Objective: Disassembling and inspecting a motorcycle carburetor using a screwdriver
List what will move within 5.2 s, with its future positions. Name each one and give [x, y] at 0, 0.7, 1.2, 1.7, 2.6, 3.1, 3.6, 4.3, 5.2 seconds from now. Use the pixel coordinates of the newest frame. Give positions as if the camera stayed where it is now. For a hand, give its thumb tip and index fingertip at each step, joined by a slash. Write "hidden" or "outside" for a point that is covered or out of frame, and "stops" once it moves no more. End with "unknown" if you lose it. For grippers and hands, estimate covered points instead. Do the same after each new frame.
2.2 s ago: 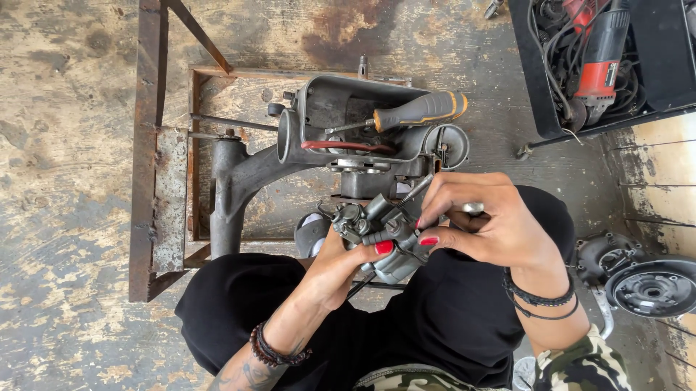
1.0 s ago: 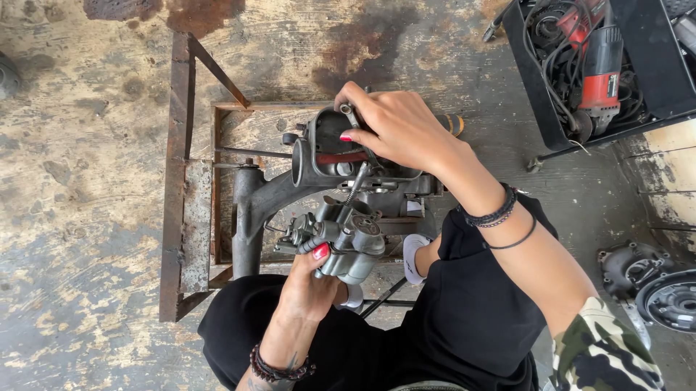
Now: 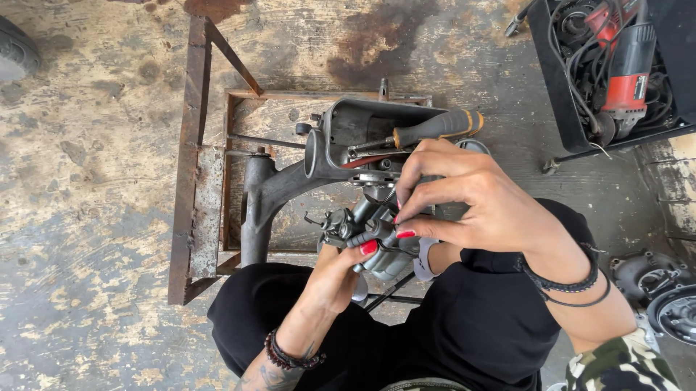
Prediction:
grey metal carburetor body: [370, 231] [388, 225] [399, 230] [405, 237] [413, 240] [419, 237] [405, 230] [381, 219] [387, 222]
carburetor cover with orange float: [378, 234] [402, 227] [414, 229] [423, 236] [428, 237] [432, 233] [415, 220] [403, 233] [407, 235]
left hand: [376, 247]/[380, 221] [407, 242]/[393, 210] [412, 242]/[400, 208] [417, 250]/[408, 217] [425, 254]/[420, 223] [425, 275]/[425, 216] [402, 254]/[406, 221] [419, 248]/[373, 197] [424, 252]/[385, 198]
right hand: [398, 229]/[394, 228] [436, 221]/[439, 218] [457, 229]/[448, 221] [459, 236]/[454, 229] [467, 241]/[463, 236] [466, 229]/[473, 224] [429, 222]/[445, 221] [428, 236]/[440, 229] [439, 248]/[436, 234]

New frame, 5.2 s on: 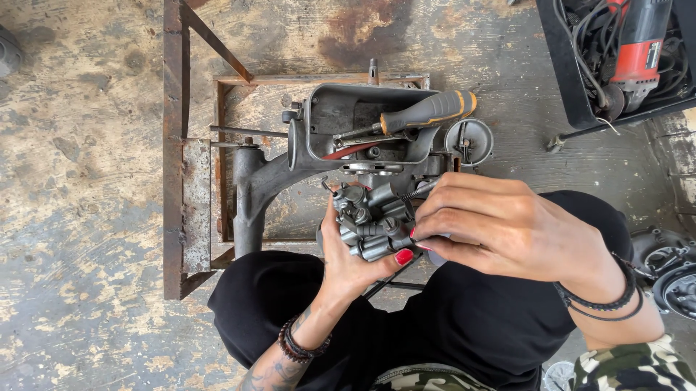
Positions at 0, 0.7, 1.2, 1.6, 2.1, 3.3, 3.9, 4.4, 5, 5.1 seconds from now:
right hand: [418, 248]/[415, 234] [422, 248]/[424, 235] [425, 247]/[429, 233] [428, 247]/[428, 227] [430, 254]/[431, 249] [431, 241]/[428, 226] [423, 253]/[426, 226] [422, 248]/[431, 225] [427, 248]/[426, 228] [422, 260]/[420, 223]

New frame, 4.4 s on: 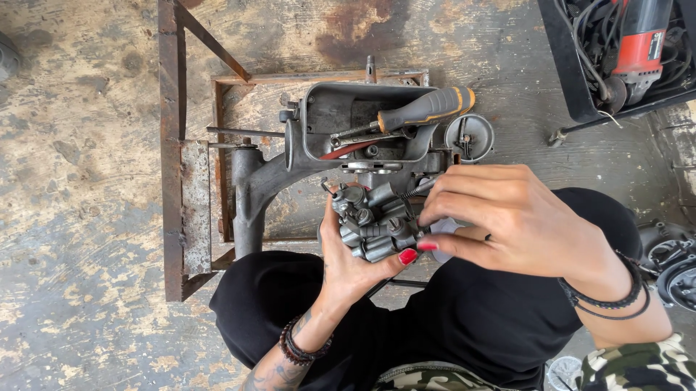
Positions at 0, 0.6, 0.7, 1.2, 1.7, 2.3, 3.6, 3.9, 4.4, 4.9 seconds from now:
right hand: [419, 248]/[427, 224] [423, 247]/[423, 228] [419, 260]/[416, 222] [421, 248]/[427, 226] [423, 240]/[428, 223] [424, 250]/[426, 240] [421, 259]/[421, 228] [426, 245]/[429, 232] [432, 240]/[430, 240] [441, 237]/[447, 242]

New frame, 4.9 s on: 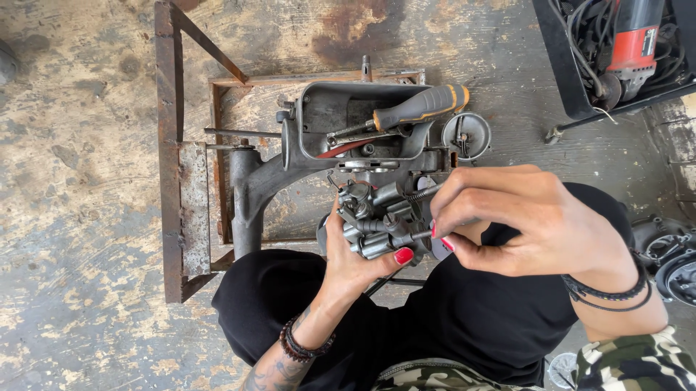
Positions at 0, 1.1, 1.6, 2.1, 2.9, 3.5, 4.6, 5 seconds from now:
grey metal carburetor body: [373, 217] hidden hidden [538, 148] [371, 216] [333, 225] [278, 215] [299, 262]
carburetor cover with orange float: [393, 230] hidden hidden [484, 165] [388, 220] [388, 225] [557, 143] [596, 126]
small carburetor bolt: [423, 235] [540, 188] [489, 208] hidden hidden hidden hidden hidden
right hand: [437, 232]/[444, 236] [552, 182]/[547, 180] [491, 214]/[489, 206] [498, 212]/[495, 205] [418, 278]/[411, 201] [388, 245]/[394, 217] [596, 125]/[532, 129] [638, 113]/[562, 116]

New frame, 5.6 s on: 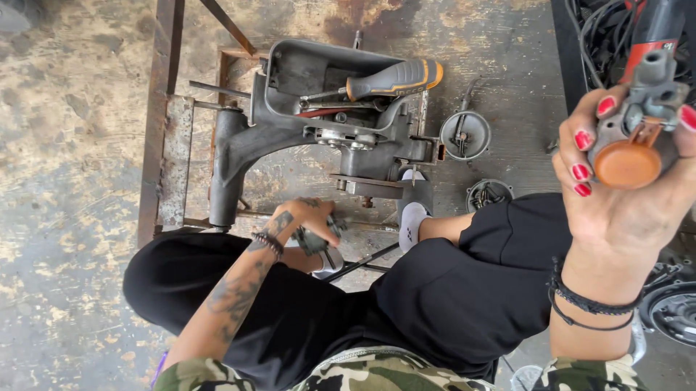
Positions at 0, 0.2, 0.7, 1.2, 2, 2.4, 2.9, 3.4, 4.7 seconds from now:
grey metal carburetor body: [319, 231] [308, 213] [318, 183] [319, 185] stops
carburetor cover with orange float: [638, 125] [641, 122] [557, 135] [512, 133] [523, 122] [537, 163] [497, 187] [391, 199] [367, 192]
left hand: [335, 248]/[332, 214] [330, 208]/[310, 202] [327, 192]/[318, 181] [330, 191]/[324, 185] [320, 207]/[307, 196] [363, 261]/[347, 244] [458, 187]/[508, 162] [390, 246]/[393, 164] [336, 199]/[363, 142]
right hand: [681, 113]/[607, 108] [692, 145]/[613, 114] [550, 147]/[557, 112] [521, 96]/[511, 106] [549, 111]/[525, 99] [564, 167]/[529, 145] [520, 201]/[496, 165] [426, 207]/[406, 157] [368, 220]/[377, 165]

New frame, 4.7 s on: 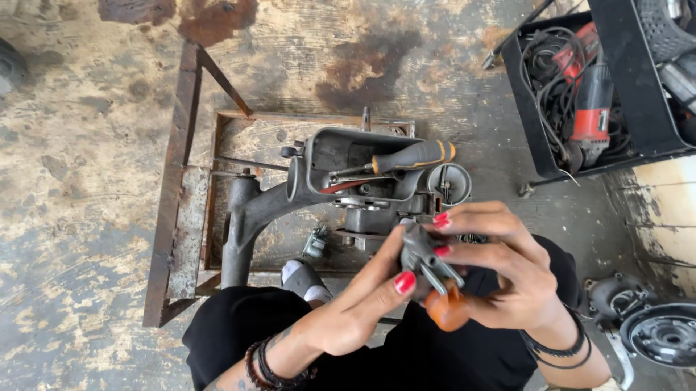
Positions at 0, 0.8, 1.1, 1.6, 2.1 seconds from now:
carburetor cover with orange float: [433, 274] [416, 261] [377, 251] [282, 212] [299, 225]
left hand: [405, 283]/[410, 223] [400, 258]/[421, 234] [355, 244]/[384, 220] [254, 234]/[295, 189] [266, 223]/[309, 209]
right hand: [445, 303]/[444, 252] [510, 376]/[482, 266] [540, 218]/[542, 195] [470, 179]/[474, 160] [430, 174]/[427, 145]

